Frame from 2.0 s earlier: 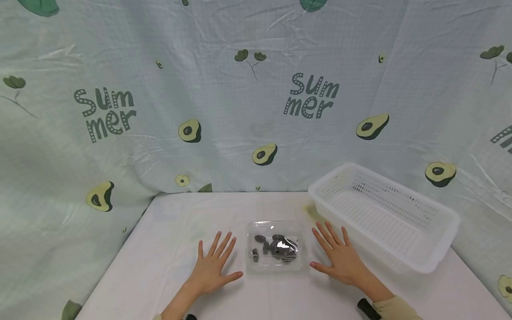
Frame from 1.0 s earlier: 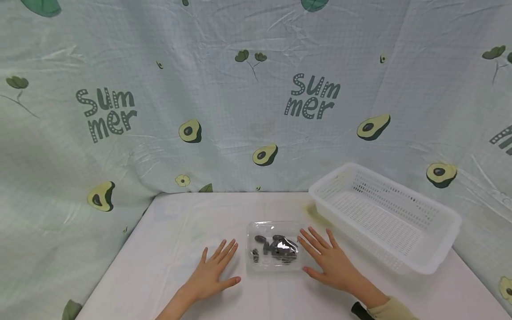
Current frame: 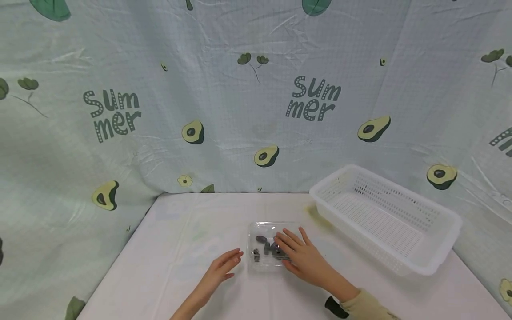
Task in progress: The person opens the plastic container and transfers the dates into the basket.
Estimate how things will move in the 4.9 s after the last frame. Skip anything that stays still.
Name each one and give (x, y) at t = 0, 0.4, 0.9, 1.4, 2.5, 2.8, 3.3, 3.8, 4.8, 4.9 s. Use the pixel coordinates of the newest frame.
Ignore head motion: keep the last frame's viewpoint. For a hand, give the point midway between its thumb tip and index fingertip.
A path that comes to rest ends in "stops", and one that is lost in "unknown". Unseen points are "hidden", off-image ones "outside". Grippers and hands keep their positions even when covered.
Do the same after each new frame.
left hand: (236, 253) (232, 253) (240, 257) (246, 259) (247, 259) (248, 261) (247, 261) (248, 262) (246, 253) (246, 253)
right hand: (275, 249) (261, 254) (248, 259) (247, 262) (249, 258) (249, 259) (250, 260) (270, 261) (303, 260) (303, 260)

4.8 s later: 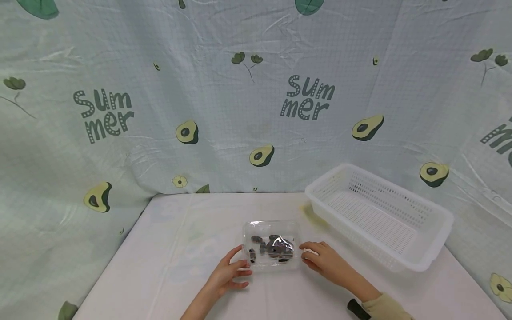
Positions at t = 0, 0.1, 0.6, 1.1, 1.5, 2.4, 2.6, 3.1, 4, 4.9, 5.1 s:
left hand: (242, 253) (242, 253) (241, 254) (241, 253) (241, 252) (243, 254) (243, 255) (239, 249) (238, 245) (241, 238) (247, 238)
right hand: (299, 259) (299, 259) (298, 258) (298, 257) (297, 254) (296, 215) (294, 201) (293, 182) (297, 177) (287, 209) (284, 223)

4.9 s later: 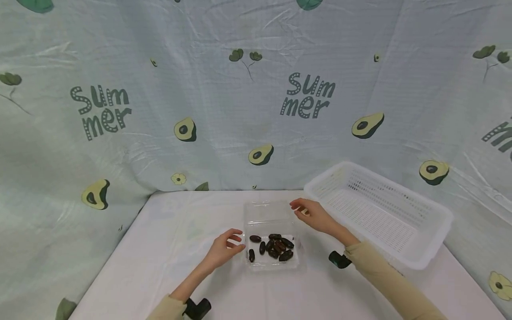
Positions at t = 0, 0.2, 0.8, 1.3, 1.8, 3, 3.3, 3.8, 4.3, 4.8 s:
dark brown date: (287, 243) (287, 243) (287, 243) (286, 245) (285, 246) (282, 243) (292, 238) (309, 227) (330, 215) (351, 197)
left hand: (241, 240) (247, 240) (256, 243) (259, 247) (260, 247) unknown
right hand: (288, 210) (285, 224) (283, 240) (283, 245) (281, 245) (277, 240) (283, 238) (301, 231) (330, 215) (348, 197)

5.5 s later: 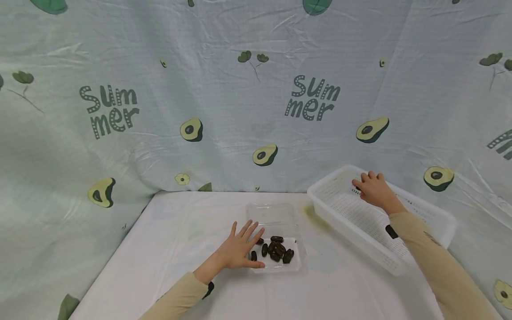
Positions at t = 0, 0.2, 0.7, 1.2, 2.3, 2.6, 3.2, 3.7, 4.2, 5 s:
dark brown date: (358, 188) (359, 189) (364, 205) stops
right hand: (355, 188) (355, 189) (357, 189) (352, 193) (301, 222) (289, 232) (275, 238) (273, 242) (275, 242) (278, 241)

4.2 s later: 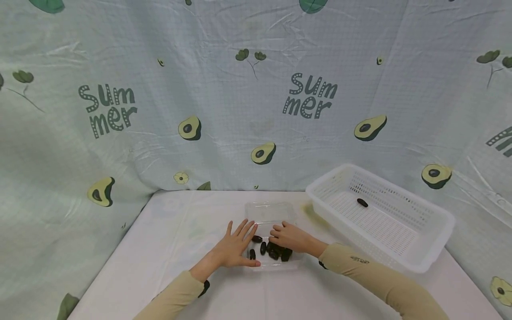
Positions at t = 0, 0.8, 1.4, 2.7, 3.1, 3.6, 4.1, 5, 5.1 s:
dark brown date: hidden hidden (279, 235) hidden hidden hidden hidden (353, 202) (353, 202)
right hand: (273, 240) (276, 239) (278, 238) (334, 199) (354, 190) (362, 185) (361, 186) (358, 185) (356, 185)

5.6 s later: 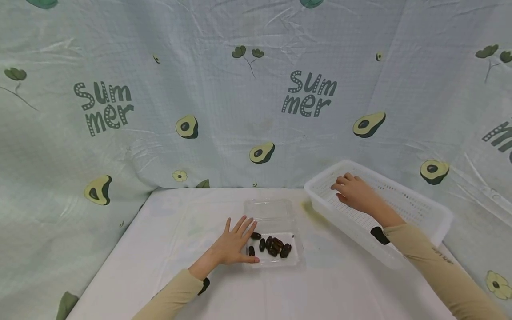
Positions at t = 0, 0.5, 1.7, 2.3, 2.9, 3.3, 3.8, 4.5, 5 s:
reddish-brown date: (278, 243) (278, 243) (278, 246) (277, 246) (277, 247) hidden hidden hidden (352, 188)
right hand: (331, 193) (304, 212) (273, 241) (274, 243) (273, 242) (279, 240) (296, 231) (330, 209) (349, 189)

